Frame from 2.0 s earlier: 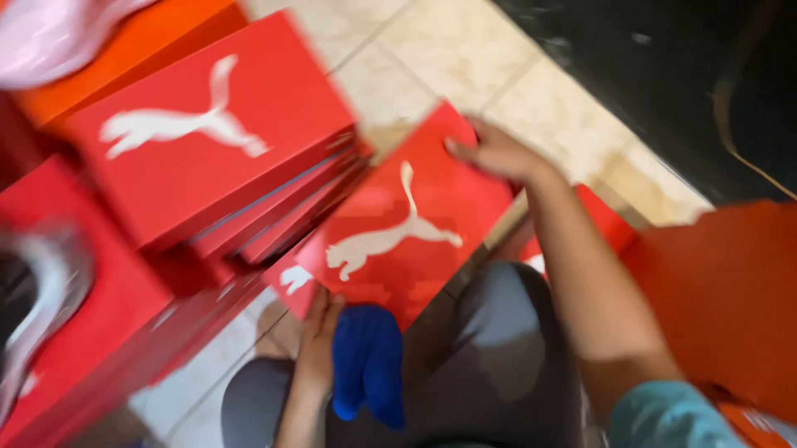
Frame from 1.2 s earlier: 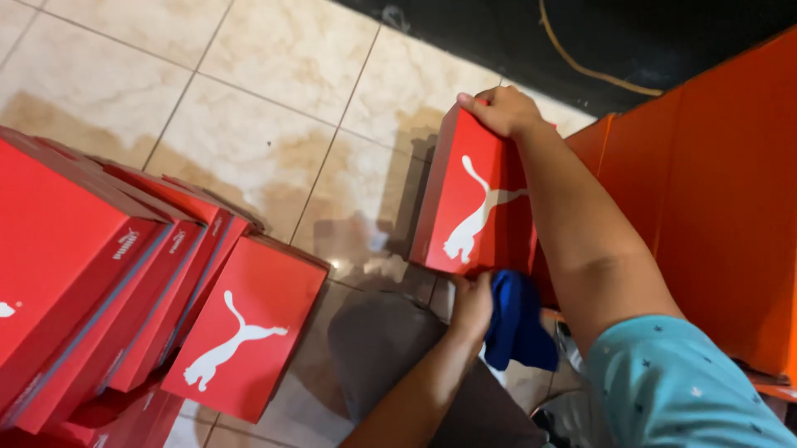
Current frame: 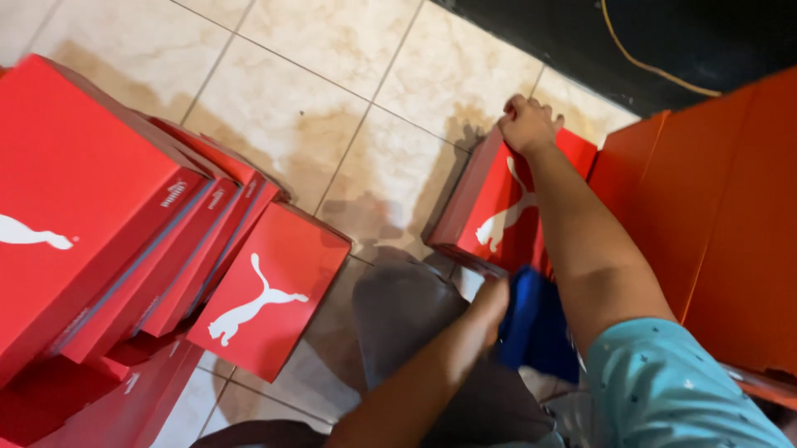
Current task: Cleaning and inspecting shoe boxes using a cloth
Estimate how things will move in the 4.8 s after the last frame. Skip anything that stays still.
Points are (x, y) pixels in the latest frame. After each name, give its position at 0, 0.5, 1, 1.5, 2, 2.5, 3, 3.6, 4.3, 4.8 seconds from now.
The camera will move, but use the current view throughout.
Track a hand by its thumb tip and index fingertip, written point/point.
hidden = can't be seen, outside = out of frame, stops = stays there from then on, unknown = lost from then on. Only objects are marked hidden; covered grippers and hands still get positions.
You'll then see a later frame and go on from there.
blue cloth: (538, 326) (363, 316) (274, 326) (229, 317) (206, 318) (216, 307) (265, 244) (239, 324) (260, 251) (300, 221)
red Puma shoe box: (517, 199) (498, 201) stops
red Puma shoe box: (270, 291) (270, 291) (270, 291) (277, 281) (293, 291) (282, 301) (294, 293) (309, 275) (294, 280) (288, 285)
left hand: (506, 278)/(510, 283) (325, 301)/(339, 274) (230, 334)/(226, 333) (229, 349)/(221, 353) (237, 350)/(225, 354) (232, 351)/(209, 354) (237, 345)/(217, 347) (248, 332)/(235, 326) (241, 337)/(231, 332) (230, 345)/(224, 337)
right hand: (504, 121)/(508, 111) (436, 97)/(425, 75) (261, 316)/(259, 275) (235, 354)/(198, 343) (183, 343)/(203, 324) (184, 325)/(208, 306) (241, 251)/(261, 237) (259, 340)/(226, 325) (274, 291)/(241, 264) (301, 254)/(280, 221)

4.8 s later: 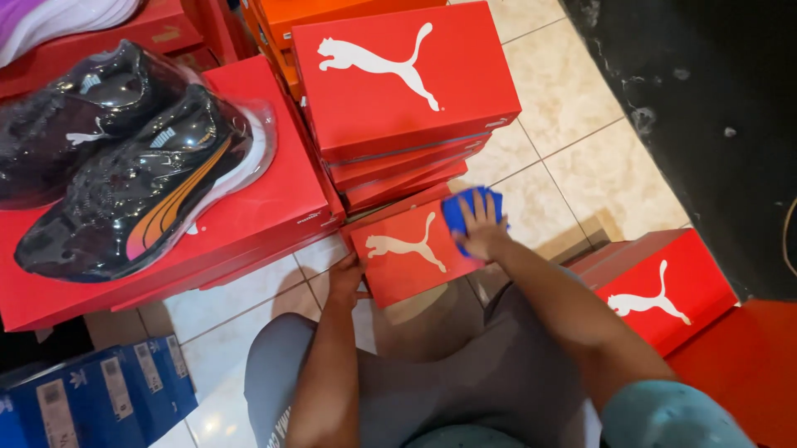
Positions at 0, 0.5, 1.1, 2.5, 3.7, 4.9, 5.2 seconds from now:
blue cloth: (471, 214) (450, 230) (468, 220) (451, 274) (362, 259) (361, 275) (383, 276)
left hand: (365, 260)/(356, 251) (362, 259)/(354, 249) (361, 258)/(348, 240) (373, 254)/(366, 242) (338, 245)/(346, 245) (343, 259)/(344, 279) (359, 253)/(359, 267)
right hand: (451, 237)/(455, 203) (443, 265)/(429, 232) (445, 213)/(466, 199) (471, 246)/(460, 230) (422, 238)/(476, 201) (459, 234)/(482, 218) (456, 230)/(472, 212)

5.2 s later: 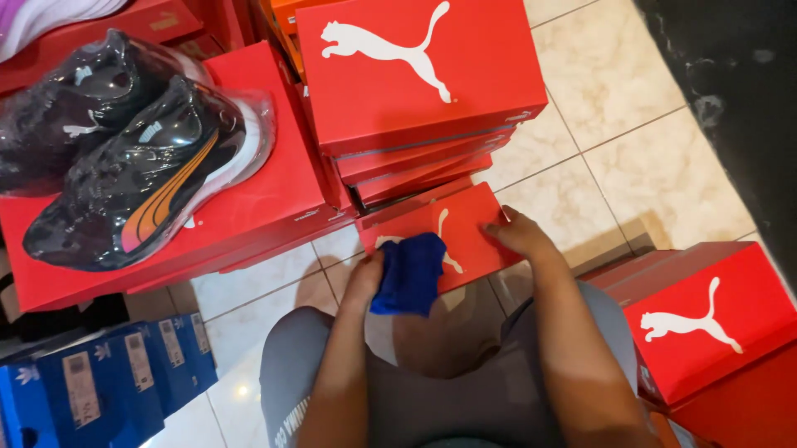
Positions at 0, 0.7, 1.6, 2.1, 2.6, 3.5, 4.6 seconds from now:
blue cloth: (408, 274) (357, 273) (411, 257) (416, 239) (438, 220) (477, 202) (458, 196)
red Puma shoe box: (442, 243) (453, 223) (433, 222) (456, 204) (456, 204) (418, 230) (430, 254)
left hand: (383, 251)/(385, 263) (370, 240)/(389, 246) (388, 235)/(401, 222) (378, 233)/(386, 220) (389, 224)/(395, 207) (368, 231)/(365, 204) (367, 228)/(369, 209)
right hand: (486, 228)/(504, 208) (513, 167)/(535, 137) (496, 191)/(526, 179) (455, 224)/(444, 219) (461, 223)/(486, 200) (462, 202)/(499, 189) (429, 214)/(454, 188)

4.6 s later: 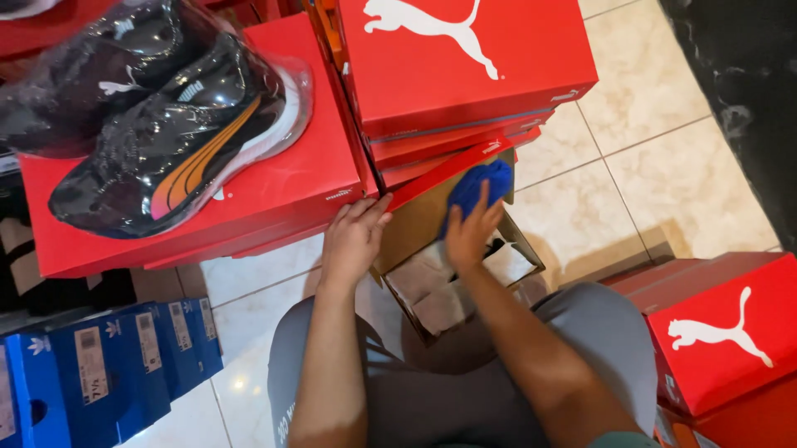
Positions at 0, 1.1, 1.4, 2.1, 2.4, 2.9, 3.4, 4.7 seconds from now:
blue cloth: (478, 193) (445, 198) (401, 245) (482, 192) (420, 224) (413, 236) (612, 304) (546, 260)
red Puma shoe box: (448, 249) (458, 237) (459, 236) (462, 240) (470, 232) (471, 235) (488, 254) (500, 252)
left hand: (391, 217)/(393, 199) (397, 221)/(400, 200) (400, 222)/(402, 202) (402, 224)/(405, 202) (403, 224)/(407, 202) (403, 225)/(406, 204) (448, 275)/(451, 232) (482, 251)/(456, 222)
right hand: (448, 209)/(475, 184) (429, 223)/(443, 194) (397, 256)/(404, 229) (451, 215)/(479, 190) (405, 242)/(424, 211) (400, 262)/(414, 231) (612, 303)/(558, 265) (550, 239)/(557, 247)

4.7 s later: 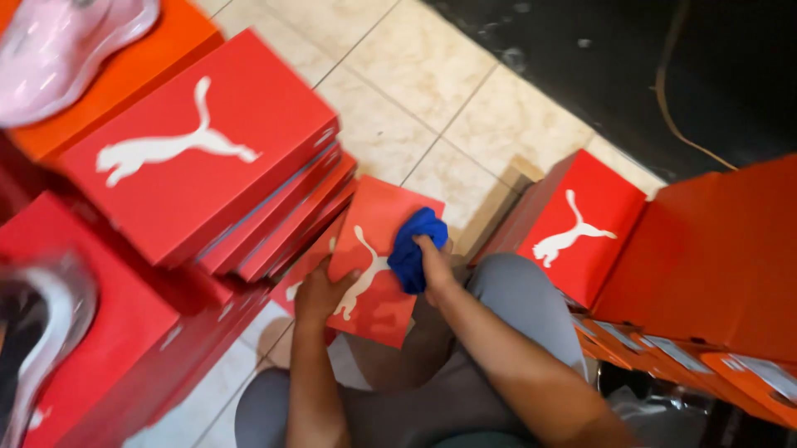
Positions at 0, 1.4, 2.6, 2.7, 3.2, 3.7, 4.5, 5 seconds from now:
blue cloth: (417, 248) (599, 200) (585, 182) (532, 185) (400, 238) (351, 278) (372, 221) (362, 232)
red Puma shoe box: (380, 261) (616, 214) (605, 232) stops
red Puma shoe box: (306, 271) (306, 271) (306, 271) (306, 271) (306, 271) (374, 257) stops
left hand: (361, 271)/(334, 257) (559, 225)/(553, 211) (454, 209)/(449, 194) (388, 240)/(379, 230) (355, 295)/(326, 279) (324, 288)/(303, 278) (325, 284)/(304, 278) (331, 281)/(310, 276)
right hand: (405, 230)/(424, 230) (598, 198)/(629, 198) (573, 189)/(608, 176) (524, 190)/(552, 168) (404, 232)/(412, 207) (351, 299)/(333, 278) (354, 223)/(366, 218) (346, 230)/(360, 227)

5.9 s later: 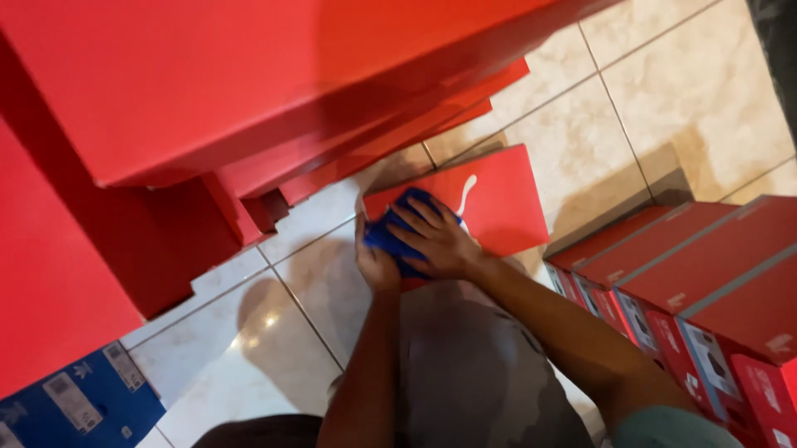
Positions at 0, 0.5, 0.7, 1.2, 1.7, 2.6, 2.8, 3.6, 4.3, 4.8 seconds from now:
blue cloth: (408, 231) (420, 227) (480, 185) (429, 236) (444, 243) (531, 230) (503, 257) (452, 274) (401, 331) (445, 221)
red Puma shoe box: (458, 214) (462, 209) (454, 216) (458, 214) (456, 218) (451, 222) (453, 219) (456, 206) (458, 209) (477, 218)
left hand: (372, 230)/(366, 210) (364, 233)/(348, 211) (376, 223)/(359, 205) (374, 225)/(361, 208) (381, 220)/(357, 208) (395, 218)/(362, 209) (392, 217)/(358, 211) (393, 215)/(361, 209) (393, 209)/(362, 197) (478, 269)/(472, 229)
right hand: (406, 251)/(389, 220) (423, 246)/(408, 221) (461, 204)/(470, 174) (443, 247)/(430, 225) (439, 262)/(425, 228) (539, 207)/(525, 214) (505, 242)/(502, 236) (440, 294)/(442, 272) (377, 312)/(383, 301) (501, 226)/(502, 202)

